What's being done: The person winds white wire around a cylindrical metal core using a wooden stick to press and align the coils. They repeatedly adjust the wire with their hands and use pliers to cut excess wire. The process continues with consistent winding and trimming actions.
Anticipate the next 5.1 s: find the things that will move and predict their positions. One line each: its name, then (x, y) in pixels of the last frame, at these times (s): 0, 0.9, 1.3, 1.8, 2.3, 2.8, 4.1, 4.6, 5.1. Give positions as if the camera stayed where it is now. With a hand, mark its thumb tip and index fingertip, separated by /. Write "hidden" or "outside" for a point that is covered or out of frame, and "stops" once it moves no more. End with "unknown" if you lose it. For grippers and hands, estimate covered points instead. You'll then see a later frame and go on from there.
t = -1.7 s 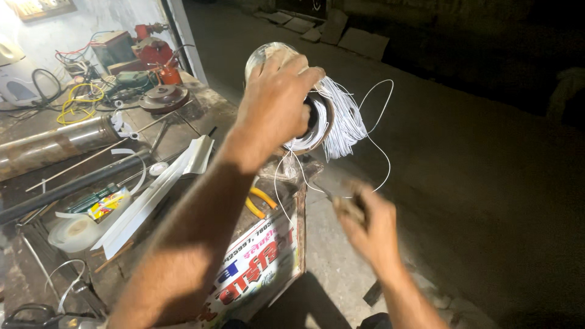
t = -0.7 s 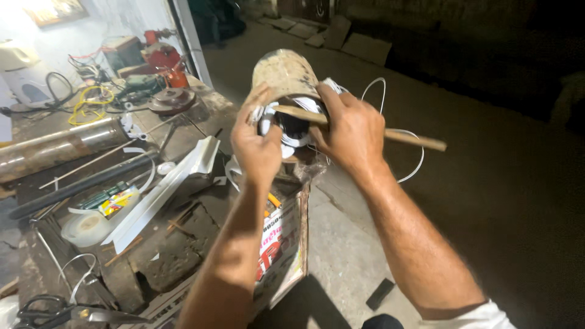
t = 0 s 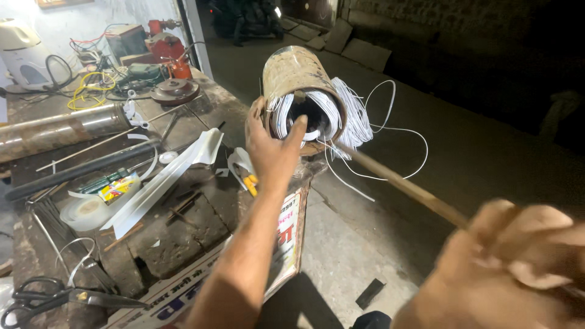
long flat wooden stick: (457, 218) (393, 173) (390, 178) (401, 179) (393, 182) (388, 181) (421, 186) (397, 186) (361, 180)
left hand: (304, 120)/(261, 99) (309, 144)/(265, 110) (311, 165)/(306, 135) (323, 149)/(314, 123) (318, 145)/(307, 123) (317, 138)/(305, 122) (317, 151)/(298, 126) (312, 149)/(298, 127) (313, 145)/(300, 128)
right hand: (499, 201)/(467, 162) (419, 153)/(369, 159) (413, 164)/(365, 168) (427, 166)/(382, 163) (412, 175)/(369, 170) (410, 175)/(366, 171) (455, 175)/(398, 169) (408, 169)/(364, 172) (404, 199)/(365, 189)

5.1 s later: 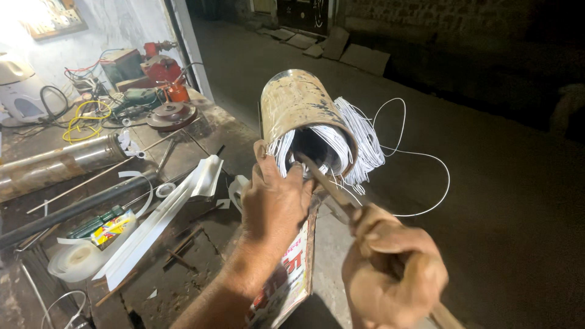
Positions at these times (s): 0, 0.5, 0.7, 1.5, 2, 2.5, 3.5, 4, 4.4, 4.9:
long flat wooden stick: (375, 238) (389, 232) (378, 229) (443, 292) (450, 267) (455, 275) (446, 292) (388, 316) (250, 262) (227, 227)
left hand: (312, 183)/(296, 165) (311, 186)/(295, 167) (294, 180)/(282, 160) (304, 197)/(298, 170) (322, 191)/(265, 161) (329, 162)/(271, 158) (326, 169)/(275, 156) outside outside (174, 249)/(180, 248)
right hand: (432, 266)/(380, 248) (432, 230)/(379, 232) (375, 193)/(344, 191) (487, 290)/(423, 276) (518, 263)/(403, 252) (516, 260)/(416, 275) (481, 278)/(415, 281) (399, 316)/(369, 316) (247, 311)/(247, 317) (242, 246)/(249, 216)

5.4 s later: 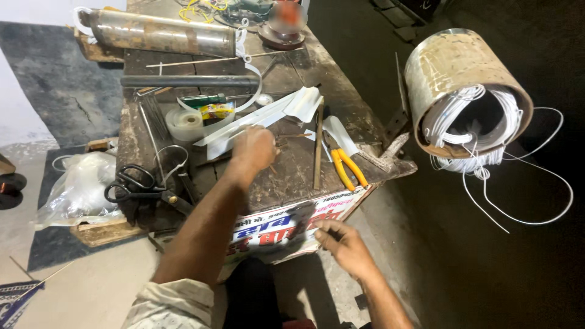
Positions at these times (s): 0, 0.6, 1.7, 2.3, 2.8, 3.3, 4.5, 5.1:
thin brown wooden wedge: hidden (280, 160) hidden (401, 217) (479, 196) (460, 131) (482, 125) (467, 122)
left hand: (273, 148)/(267, 146) (298, 137)/(294, 147) (340, 199)/(341, 200) (384, 223)/(374, 215) (378, 207)/(372, 200) (409, 141)/(405, 88) (398, 160)/(399, 150) (402, 174)/(409, 139)
right hand: (317, 234)/(314, 227) (340, 222)/(341, 211) (369, 222)/(379, 195) (419, 228)/(422, 221) (504, 235)/(515, 230) (451, 151)/(462, 148) (466, 148)/(475, 144) (454, 145)/(463, 139)

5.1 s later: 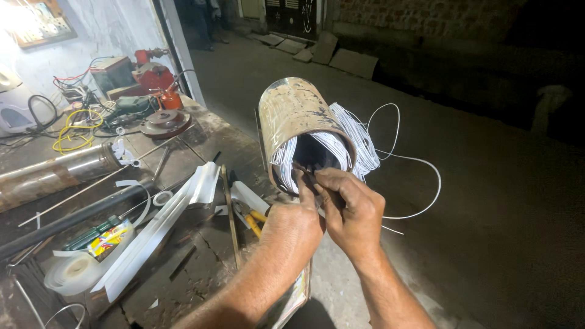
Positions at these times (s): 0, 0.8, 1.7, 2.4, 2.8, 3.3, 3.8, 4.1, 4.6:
thin brown wooden wedge: (306, 171) (331, 223) (309, 176) hidden hidden hidden hidden hidden hidden
left hand: (307, 222)/(297, 186) (327, 228)/(337, 221) (293, 194)/(278, 189) (264, 122)/(266, 109) (286, 116)/(296, 101) (289, 116)/(297, 102) (287, 118)/(293, 101) (259, 119)/(260, 101) (232, 228)/(223, 218)
right hand: (320, 186)/(322, 179) (345, 233)/(354, 204) (318, 193)/(321, 180) (299, 201)/(305, 180) (301, 200)/(305, 183) (303, 197)/(302, 181) (299, 184)/(301, 178) (297, 177)/(295, 169) (317, 296)/(313, 283)

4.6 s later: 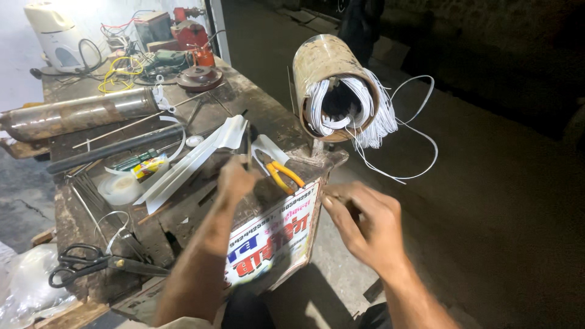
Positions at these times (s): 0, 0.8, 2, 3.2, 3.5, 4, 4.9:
long flat wooden stick: (248, 160) (439, 230) (348, 169) (343, 224) (288, 250) (239, 163) (239, 163)
white winding wire: (378, 119) (378, 119) (378, 119) (378, 119) (378, 119) (378, 119) (370, 131)
left hand: (256, 171)/(249, 162) (299, 129)/(296, 126) (346, 60)/(357, 65) (326, 53)/(343, 62) (286, 172)/(291, 138) unknown
right hand: (328, 201)/(327, 192) (479, 245)/(435, 234) (346, 215)/(330, 205) (349, 291)/(349, 276) (277, 272)/(280, 258) (250, 165)/(234, 150) (352, 130)/(358, 129)

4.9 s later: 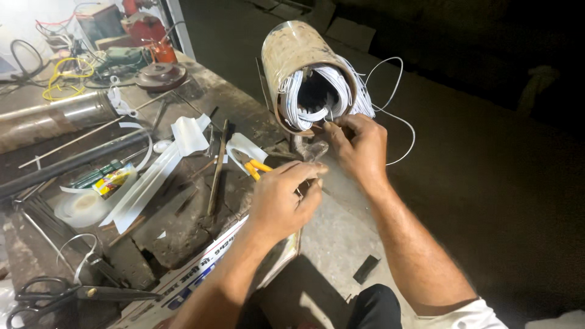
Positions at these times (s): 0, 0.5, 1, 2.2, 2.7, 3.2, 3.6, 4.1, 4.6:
white winding wire: (346, 123) (344, 127) (348, 123) (344, 140) (343, 136) (348, 127) (330, 125) (335, 124) (347, 111)
left hand: (317, 184)/(323, 168) (320, 141)/(317, 110) (332, 128)/(318, 111) (321, 148)/(325, 130) (318, 166)/(319, 162) (314, 175)/(312, 165) (312, 156)/(310, 144) (312, 142)/(309, 83) (316, 142)/(310, 86)
right hand: (329, 126)/(335, 124) (343, 144)/(340, 149) (352, 149)/(355, 135) (349, 155)/(339, 156) (354, 152)/(347, 153) (349, 147)/(350, 149) (334, 110)/(321, 96) (326, 125)/(318, 114) (364, 123)/(354, 121)

